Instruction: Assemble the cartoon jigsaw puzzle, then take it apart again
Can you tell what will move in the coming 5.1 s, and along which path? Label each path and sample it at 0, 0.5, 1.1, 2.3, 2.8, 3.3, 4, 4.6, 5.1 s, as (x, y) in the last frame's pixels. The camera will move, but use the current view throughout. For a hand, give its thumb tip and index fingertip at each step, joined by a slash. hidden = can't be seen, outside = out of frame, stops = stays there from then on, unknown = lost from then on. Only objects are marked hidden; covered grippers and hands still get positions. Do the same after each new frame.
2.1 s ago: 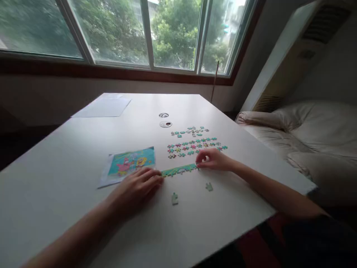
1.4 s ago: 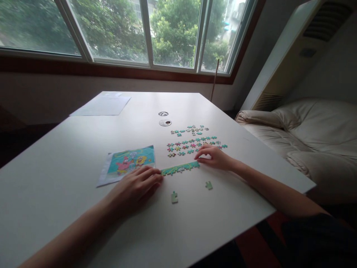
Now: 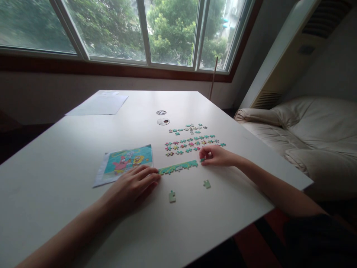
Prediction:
left hand: (154, 183)/(162, 180) (154, 183)/(162, 180) (154, 184)/(162, 180) (154, 197)/(163, 183) (163, 239)/(172, 212) (163, 236)/(170, 214) (166, 232)/(171, 214) (168, 232)/(173, 217) (158, 205)/(166, 198)
right hand: (202, 164)/(201, 160) (198, 161)/(197, 160) (198, 161)/(198, 160) (204, 165)/(203, 162) (210, 188)/(208, 183) (212, 187)/(210, 181) (215, 181)/(214, 174) (213, 186)/(212, 179) (209, 173)/(210, 171)

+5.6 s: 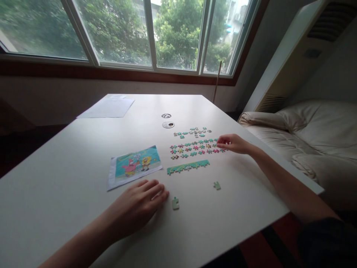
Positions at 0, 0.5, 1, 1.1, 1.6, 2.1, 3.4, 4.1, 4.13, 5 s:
teal jigsaw edge piece: (205, 129) (205, 129) (205, 128) (205, 128) (205, 128) (210, 146) (215, 163) stops
left hand: (160, 198)/(169, 196) (162, 198)/(170, 197) (161, 200)/(170, 196) (161, 200)/(170, 197) (161, 200)/(170, 197) (161, 200)/(171, 196) (161, 190)/(157, 172) (158, 195)/(155, 172) (158, 196)/(155, 172) (161, 194)/(150, 172)
right hand: (217, 146)/(218, 147) (207, 129)/(205, 127) (203, 130)/(204, 127) (203, 130)/(206, 127) (203, 130)/(206, 128) (211, 148)/(213, 146) (216, 165)/(217, 163) (215, 165)/(216, 163) (215, 165)/(216, 163) (212, 151)/(213, 152)

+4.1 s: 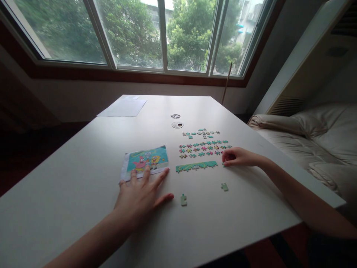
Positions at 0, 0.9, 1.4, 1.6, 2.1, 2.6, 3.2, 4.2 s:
teal jigsaw edge piece: (200, 130) (200, 130) (200, 130) (201, 129) (210, 129) (233, 163) stops
left hand: (169, 190)/(166, 168) (171, 189)/(161, 168) (173, 184)/(179, 180) (174, 186)/(178, 188) (176, 188)/(179, 189) stops
right hand: (224, 166)/(224, 164) (221, 152)/(222, 153) (202, 130)/(201, 129) (201, 131)/(200, 129) (210, 132)/(210, 130) (234, 168)/(234, 167) (219, 141)/(219, 142) (189, 136)/(188, 132)

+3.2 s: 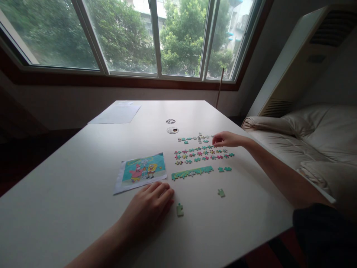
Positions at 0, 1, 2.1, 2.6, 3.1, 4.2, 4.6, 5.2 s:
teal jigsaw edge piece: (184, 139) (183, 138) (227, 178) stops
teal jigsaw edge piece: (186, 142) (186, 142) (186, 142) (186, 142) (187, 142) (235, 176) stops
right hand: (214, 147)/(214, 147) (184, 142)/(183, 138) (220, 171)/(220, 170) (187, 145)/(185, 142) (188, 146)/(187, 142) (232, 169)/(232, 167) (200, 142)/(201, 142) (190, 143)/(190, 141)

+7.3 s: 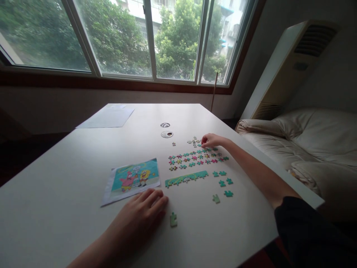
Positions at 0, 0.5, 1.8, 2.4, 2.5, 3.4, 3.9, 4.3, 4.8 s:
pale green jigsaw corner piece: (173, 220) (173, 220) (173, 220) (176, 218) (176, 218) (176, 215) stops
teal jigsaw edge piece: (202, 144) (203, 142) (239, 195) stops
left hand: (160, 208)/(168, 205) (161, 208)/(168, 205) (161, 220)/(166, 219) (169, 238)/(177, 228) (169, 237)/(177, 227) (170, 240)/(179, 224) stops
right hand: (203, 148)/(203, 147) (205, 146)/(204, 143) (244, 184)/(246, 178) (243, 189)/(244, 184) (241, 192)/(242, 187) (231, 184)/(232, 180) (232, 200)/(230, 191) (234, 199)/(230, 194) (232, 199)/(230, 194)

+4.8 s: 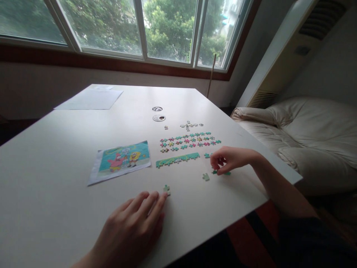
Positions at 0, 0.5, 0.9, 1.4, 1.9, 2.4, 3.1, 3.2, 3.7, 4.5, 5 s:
teal jigsaw edge piece: hidden (220, 161) (220, 161) (220, 161) (220, 161) (220, 161) (220, 160) (220, 161) (221, 161) (221, 161) (213, 155)
teal jigsaw edge piece: (215, 171) (203, 163) (206, 170) stops
left hand: (156, 211)/(166, 199) (186, 217)/(197, 204) (216, 208)/(218, 188) (215, 210)/(216, 191) (214, 211)/(215, 191) (215, 212)/(215, 190) (215, 211)/(215, 190) (215, 212)/(215, 190) (215, 212)/(215, 190) (215, 211)/(215, 190) (214, 210)/(217, 193)
right hand: (219, 175)/(218, 172) (204, 162)/(201, 163) (206, 170)/(200, 166) (203, 170)/(200, 168) (205, 168)/(202, 165) (220, 150)/(219, 150) (223, 165)/(221, 161) (223, 165)/(221, 161) (224, 167)/(223, 160) (224, 167)/(220, 161) (214, 161)/(213, 156)

